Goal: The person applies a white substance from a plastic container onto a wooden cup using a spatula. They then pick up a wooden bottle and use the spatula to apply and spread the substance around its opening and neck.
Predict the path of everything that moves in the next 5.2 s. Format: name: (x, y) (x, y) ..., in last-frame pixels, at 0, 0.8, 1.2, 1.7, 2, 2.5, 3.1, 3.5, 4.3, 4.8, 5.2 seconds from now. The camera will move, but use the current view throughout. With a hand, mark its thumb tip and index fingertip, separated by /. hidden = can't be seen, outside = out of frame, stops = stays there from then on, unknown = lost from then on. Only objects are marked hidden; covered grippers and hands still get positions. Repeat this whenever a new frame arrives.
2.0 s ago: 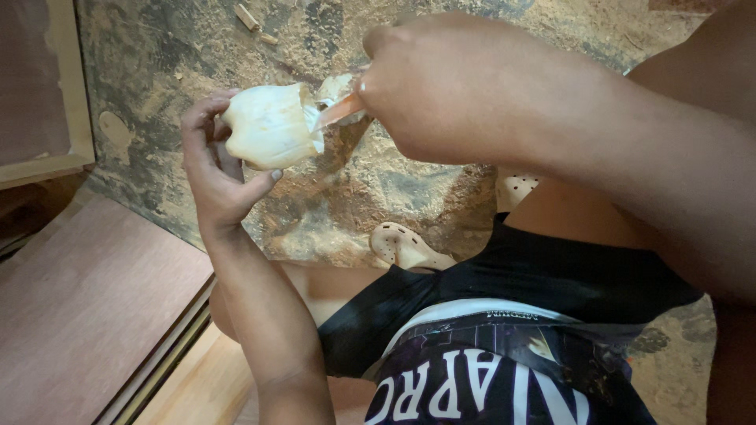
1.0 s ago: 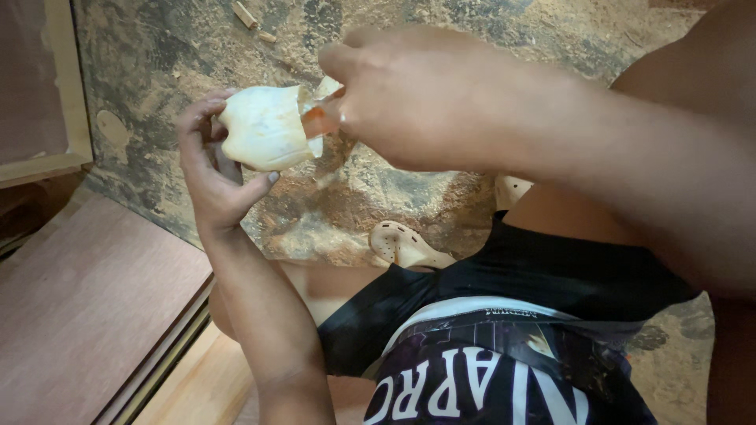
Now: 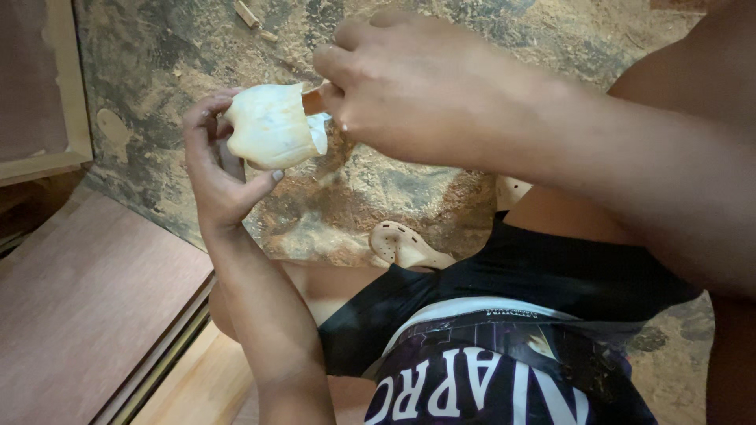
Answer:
flat reddish wooden spatula stick: (315, 102) (335, 98) (325, 111) (325, 104) (333, 93) (336, 100) (325, 102) (342, 101) (353, 85) (361, 74) (359, 74)
left hand: (277, 169)/(227, 107) (284, 167)/(234, 107) (281, 167)/(233, 105) (280, 163)/(232, 103) (281, 163)/(229, 104) (279, 163)/(226, 104) (278, 166)/(223, 106) (273, 166)/(219, 105) (268, 165)/(209, 106) (271, 169)/(215, 109) (272, 173)/(217, 111)
right hand: (367, 108)/(336, 88) (389, 96)/(366, 80) (366, 113)/(317, 102) (373, 101)/(318, 93) (398, 96)/(328, 90) (410, 98)/(331, 96) (393, 103)/(366, 88) (421, 97)/(407, 86) (397, 76)/(402, 66) (405, 72)/(419, 57) (405, 73)/(412, 53)

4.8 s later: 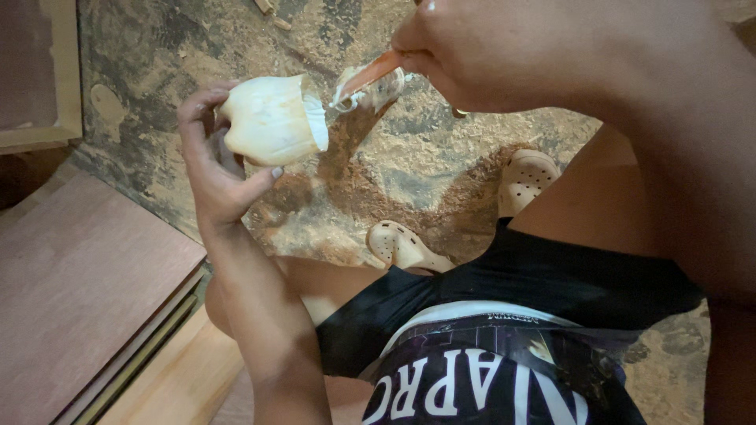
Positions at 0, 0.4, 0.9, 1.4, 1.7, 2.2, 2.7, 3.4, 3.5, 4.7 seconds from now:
cut-off plastic glue container: (272, 120) (274, 124) (274, 124) (273, 124) (267, 125) (265, 126) (267, 126) (270, 130) (267, 129) (219, 181)
flat reddish wooden spatula stick: (373, 73) (371, 74) (377, 81) (369, 84) (362, 100) (359, 98) (359, 81) (348, 70) (340, 70) (316, 154)
left hand: (275, 165)/(222, 101) (277, 169)/(225, 104) (277, 170)/(223, 107) (275, 169)/(223, 106) (270, 172)/(216, 109) (269, 174)/(210, 112) (271, 173)/(216, 112) (274, 174)/(219, 111) (271, 177)/(214, 111) (233, 218)/(166, 173)
right hand: (418, 74)/(431, 61) (417, 74)/(424, 56) (439, 72)/(393, 62) (444, 64)/(370, 69) (415, 76)/(382, 74) (415, 73)/(391, 67) (427, 53)/(390, 52) (400, 46)/(379, 46) (406, 48)/(373, 45) (371, 148)/(336, 130)

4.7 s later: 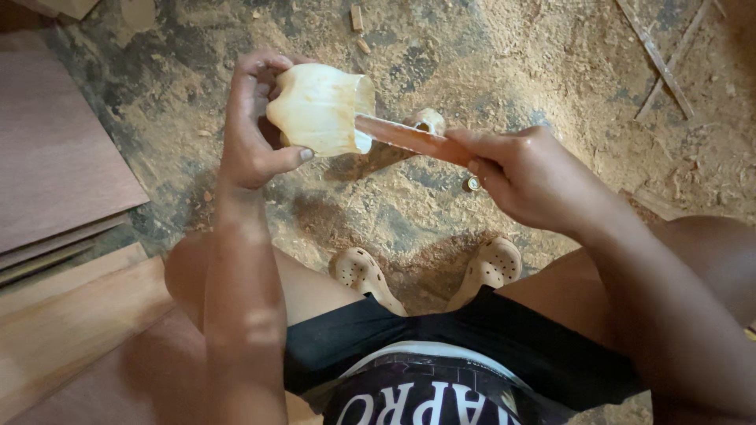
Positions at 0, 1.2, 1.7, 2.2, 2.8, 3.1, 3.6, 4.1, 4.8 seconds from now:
cut-off plastic glue container: (321, 111) (317, 110) (328, 71) (338, 72) (348, 77) (359, 81) (376, 97) (381, 128) (357, 151)
flat reddish wooden spatula stick: (419, 142) (424, 130) (475, 116) (472, 120) (434, 135) (420, 139) (426, 138) (418, 127) (409, 145)
left hand: (307, 149)/(282, 72) (293, 152)/(277, 61) (306, 106)/(292, 52) (323, 100)/(306, 59) (338, 105)/(321, 64) (342, 107)/(337, 62) (372, 123)/(352, 90) (392, 145)/(355, 122) (377, 140)/(363, 111)
right hand: (472, 164)/(448, 134) (505, 152)/(471, 133) (534, 154)/(515, 130) (508, 151)/(503, 123) (474, 163)/(458, 136) (462, 165)/(444, 143) (463, 164)/(451, 144) (466, 156)/(445, 132) (443, 160)/(431, 140)

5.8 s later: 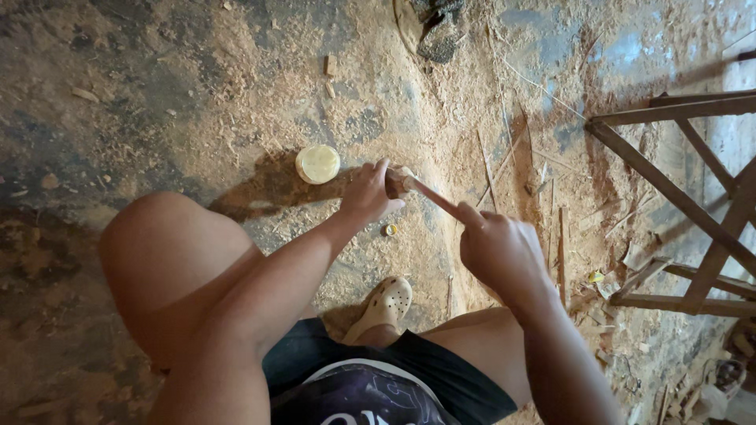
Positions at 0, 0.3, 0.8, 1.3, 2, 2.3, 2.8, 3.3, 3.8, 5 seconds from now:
flat reddish wooden spatula stick: (438, 199) (438, 211) (436, 203) (459, 205) (455, 199) (451, 206) (467, 214) (459, 214) (474, 217) (465, 220)
left hand: (402, 207)/(383, 159) (403, 205)/(395, 165) (403, 200)/(394, 150) (422, 204)/(407, 152) (430, 210)/(408, 157) (430, 208)/(408, 157) (426, 211)/(408, 163) (430, 212)/(416, 162) (424, 209)/(409, 158) (417, 209)/(406, 159)
right hand: (470, 223)/(459, 212) (469, 238)/(455, 219) (453, 247)/(446, 220) (468, 240)/(467, 219) (451, 234)/(458, 214) (449, 251)/(456, 228) (475, 253)/(476, 233) (470, 250)/(459, 237) (478, 252)/(469, 242) (482, 256)/(473, 244)

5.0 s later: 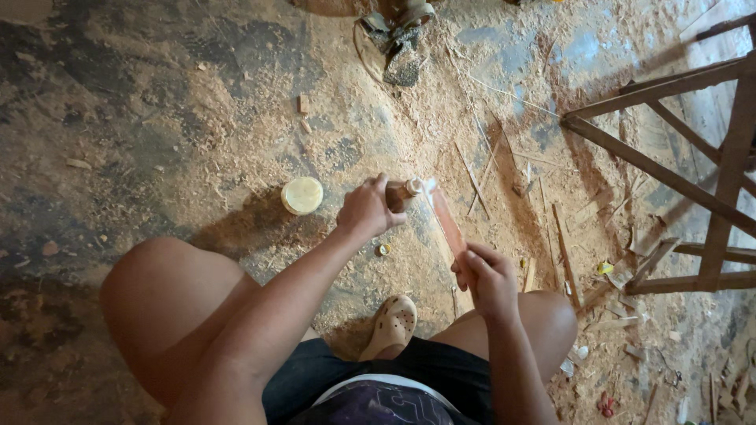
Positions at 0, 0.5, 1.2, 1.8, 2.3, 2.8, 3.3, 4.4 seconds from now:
flat reddish wooden spatula stick: (446, 224) (438, 236) (430, 221) (425, 219) (443, 186) (451, 163) (444, 154) (429, 153)
left hand: (401, 223)/(382, 178) (404, 222)/(389, 183) (405, 226)/(382, 179) (399, 222)/(381, 185) (373, 227)/(358, 181) (356, 229)/(333, 179) (282, 230)/(273, 236) (319, 206)/(288, 172)
right hand: (469, 256)/(459, 245) (466, 266)/(453, 259) (437, 261)/(438, 240) (434, 262)/(436, 243) (458, 221)/(458, 203) (462, 196)/(461, 179) (459, 186)/(451, 173) (447, 185)/(439, 170)

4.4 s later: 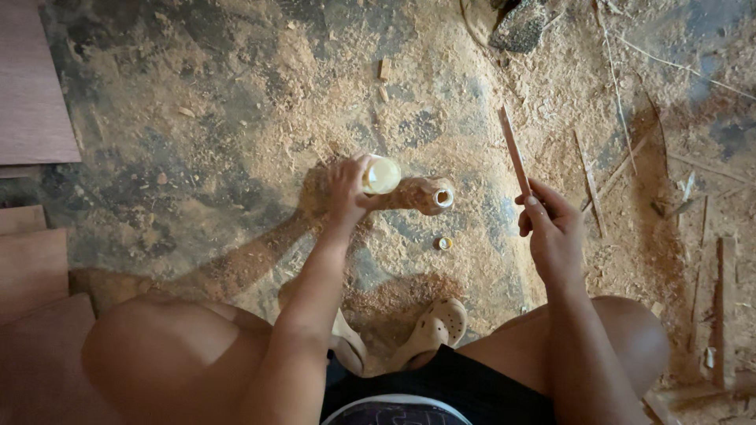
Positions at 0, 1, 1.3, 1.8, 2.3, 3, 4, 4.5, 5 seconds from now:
cut-off plastic glue container: (379, 175) (202, 149) (194, 118) (162, 112) (107, 249) (31, 201) outside stops
flat reddish wooden spatula stick: (515, 156) (537, 148) (533, 160) (513, 164) (557, 145) hidden outside outside (34, 239)
left hand: (389, 197)/(368, 158) (226, 146)/(185, 156) (193, 130)/(183, 122) (120, 121)/(164, 84) (73, 264)/(92, 241) (62, 198)/outside outside/(13, 196) (4, 232)/(21, 231) (164, 188)/(159, 185)
right hand: (530, 198)/(526, 179) (541, 184)/(532, 179) (543, 195)/(531, 186) (530, 202)/(518, 196) (497, 177)/(490, 173) (416, 188)/(415, 186) (299, 251)/(300, 250) (339, 269)/(339, 271) (391, 223)/(403, 234)

